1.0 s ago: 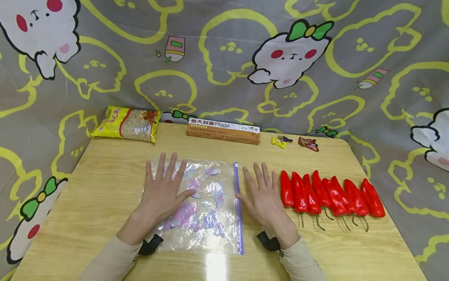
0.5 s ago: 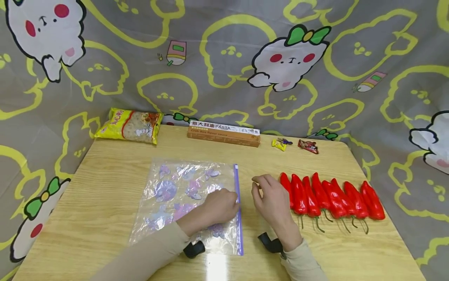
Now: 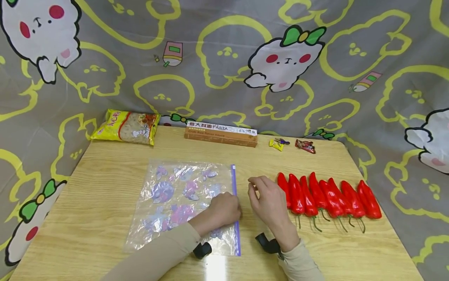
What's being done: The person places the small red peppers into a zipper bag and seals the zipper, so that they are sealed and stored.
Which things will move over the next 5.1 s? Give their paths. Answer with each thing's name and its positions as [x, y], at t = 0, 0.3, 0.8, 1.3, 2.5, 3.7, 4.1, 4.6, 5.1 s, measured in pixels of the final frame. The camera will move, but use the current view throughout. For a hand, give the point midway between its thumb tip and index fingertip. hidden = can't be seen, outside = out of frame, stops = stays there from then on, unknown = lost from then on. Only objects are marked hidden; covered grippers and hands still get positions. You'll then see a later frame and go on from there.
clear zipper bag with purple seal: [186, 207] [184, 206] [180, 204] [184, 200] [171, 204] [166, 206] [165, 205] [162, 206] [161, 205]
red pepper: [283, 188] [283, 188] [283, 188] [283, 188] [280, 188] [219, 189] [193, 183] [190, 182] [189, 184]
left hand: [241, 212] [236, 207] [218, 202] [194, 188] [210, 192] [213, 193] [213, 191] [210, 190] [210, 189]
right hand: [256, 182] [250, 186] [233, 201] [237, 205] [288, 199] [234, 192] [218, 188] [218, 189] [287, 189]

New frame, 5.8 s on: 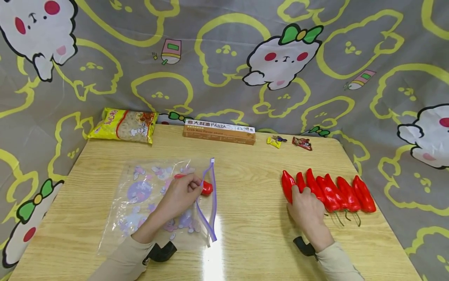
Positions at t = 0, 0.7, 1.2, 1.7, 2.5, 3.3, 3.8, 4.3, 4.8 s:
red pepper: [289, 187] [237, 196] [210, 200] [203, 199] [200, 202] stops
red pepper: [301, 183] [301, 183] [301, 183] [301, 183] [301, 183] [293, 192] [241, 210] [216, 217] [197, 217]
right hand: [300, 197] [255, 198] [224, 201] [210, 197] [271, 185] [306, 197] [254, 208] [233, 216] [217, 216]

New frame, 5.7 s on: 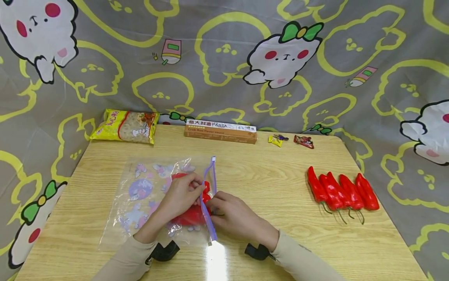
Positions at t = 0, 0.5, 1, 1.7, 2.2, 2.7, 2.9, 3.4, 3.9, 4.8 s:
red pepper: [316, 184] [316, 184] [314, 181] [286, 181] [227, 182] [206, 173] [200, 172] [195, 172] stops
right hand: [214, 211] [300, 179] [319, 191] [298, 183] [242, 184] [223, 178] [219, 177] [220, 179] [248, 178] [337, 202]

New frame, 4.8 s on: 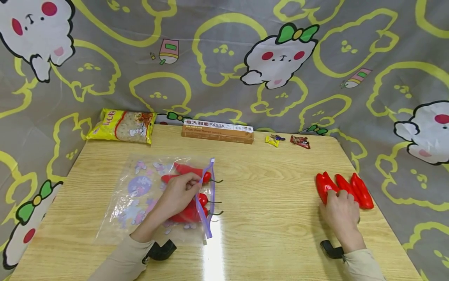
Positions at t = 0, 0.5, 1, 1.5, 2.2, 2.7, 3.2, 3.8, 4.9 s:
red pepper: [323, 187] [319, 188] [249, 187] [208, 195] [198, 192] [198, 188] stops
red pepper: [331, 184] [331, 184] [331, 184] [331, 184] [331, 184] [331, 184] [326, 184] [321, 186] [208, 204]
right hand: [332, 200] [332, 195] [268, 190] [222, 195] [208, 192] [254, 182] [337, 185] [332, 192] [225, 202]

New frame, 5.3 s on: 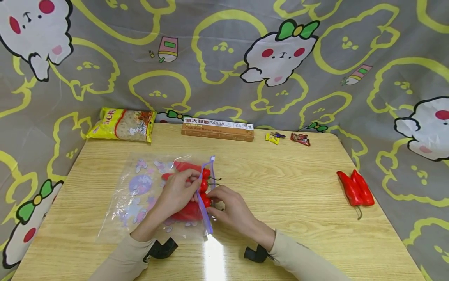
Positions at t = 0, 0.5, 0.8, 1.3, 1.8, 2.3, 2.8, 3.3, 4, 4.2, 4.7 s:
red pepper: [350, 189] [350, 189] [350, 189] [343, 180] [341, 182] [315, 175] [235, 176] [200, 175] [182, 170] stops
red pepper: [363, 187] [363, 187] [363, 187] [363, 187] [363, 187] [363, 187] [363, 187] [363, 187] [363, 187] [363, 187] [355, 180]
right hand: [213, 203] [221, 197] [278, 173] [353, 185] [351, 191] [329, 177] [256, 178] [222, 175] [224, 175] [260, 170] [359, 182]

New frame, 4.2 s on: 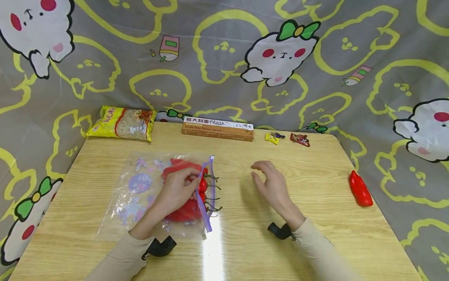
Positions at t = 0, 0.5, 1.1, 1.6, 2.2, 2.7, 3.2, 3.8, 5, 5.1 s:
clear zipper bag with purple seal: [160, 194] [160, 195] [159, 196] [159, 196] [160, 195] [160, 195] [160, 194] [161, 194] [176, 204] [178, 205]
red pepper: [187, 215] [187, 215] [187, 215] [187, 215] [187, 215] [187, 215] [187, 215] [187, 215] [198, 231] [201, 233]
red pepper: [188, 164] [188, 164] [188, 164] [188, 164] [188, 164] [188, 164] [188, 164] [188, 164] [208, 173] [210, 173]
red pepper: [184, 169] [184, 169] [184, 169] [184, 169] [184, 169] [184, 169] [184, 169] [184, 169] [185, 177] [187, 178]
red pepper: [361, 189] [355, 180] [358, 186] [343, 180] [223, 189] [218, 187] [206, 187] [200, 187] hidden hidden
left hand: [209, 177] [209, 177] [208, 177] [208, 177] [207, 176] [207, 175] [208, 176] [208, 176] [230, 194] [232, 196]
right hand: [260, 170] [358, 182] [363, 193] [351, 183] [248, 189] [244, 187] [224, 186] [208, 186] [244, 180] [244, 181]

